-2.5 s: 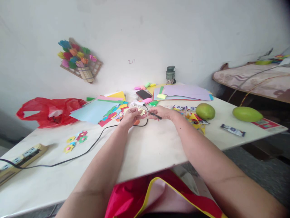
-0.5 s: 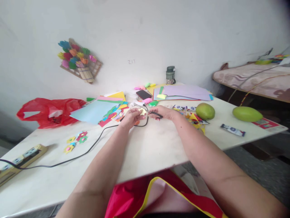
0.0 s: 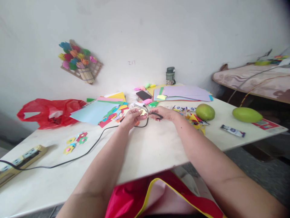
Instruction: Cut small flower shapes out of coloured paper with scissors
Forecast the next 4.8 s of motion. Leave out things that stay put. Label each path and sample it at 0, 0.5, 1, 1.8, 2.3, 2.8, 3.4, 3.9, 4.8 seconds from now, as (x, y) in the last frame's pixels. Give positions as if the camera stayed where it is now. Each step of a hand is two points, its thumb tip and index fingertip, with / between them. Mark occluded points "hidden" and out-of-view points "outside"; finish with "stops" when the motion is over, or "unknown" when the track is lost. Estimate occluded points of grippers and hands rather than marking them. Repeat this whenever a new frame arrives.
black-handled scissors: (152, 113) (152, 113) (152, 113) (152, 113) (151, 109) (152, 104) stops
left hand: (143, 111)/(141, 112) (143, 111)/(142, 113) (143, 111)/(142, 113) (144, 112)/(141, 113) (145, 113)/(142, 112) (148, 116)/(143, 115) (146, 114)/(143, 113) stops
right hand: (149, 116)/(149, 117) (148, 118)/(150, 118) (148, 117)/(152, 118) (147, 116)/(151, 118) (148, 116)/(151, 114) (150, 113)/(150, 108) stops

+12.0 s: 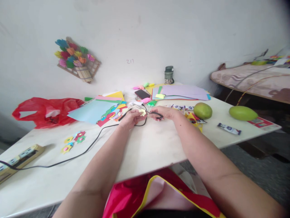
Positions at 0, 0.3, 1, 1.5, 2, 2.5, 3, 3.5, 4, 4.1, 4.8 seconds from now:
black-handled scissors: (152, 113) (152, 111) (149, 106) (148, 106) (150, 106) (149, 104) (151, 104) (150, 105) (149, 105) (149, 105) (151, 105)
left hand: (142, 113)/(139, 113) (143, 114)/(139, 114) (145, 116)/(142, 115) (145, 114)/(142, 114) (145, 115)/(143, 116) (141, 108)/(142, 114) (143, 114)/(140, 113) (145, 116)/(142, 114) stops
right hand: (149, 117)/(153, 117) (151, 115)/(154, 116) (147, 114)/(147, 109) (145, 116)/(145, 110) (146, 115)/(148, 109) (148, 113)/(148, 107) (146, 111)/(150, 107) (147, 112)/(148, 106) (147, 112)/(147, 107) (146, 112)/(147, 107) (151, 113)/(150, 108)

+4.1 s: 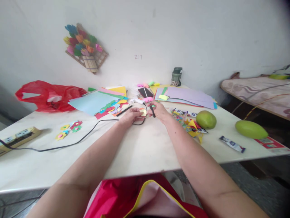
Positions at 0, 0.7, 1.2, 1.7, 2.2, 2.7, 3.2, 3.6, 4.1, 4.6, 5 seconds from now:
black-handled scissors: (150, 105) (152, 105) (152, 109) (151, 105) (153, 111) (154, 113) stops
right hand: (146, 112)/(148, 107) (151, 113)/(150, 108) (146, 112)/(151, 114) (144, 108)/(150, 111) (151, 116)/(156, 117) (153, 119)/(158, 119) (151, 119)/(156, 120) stops

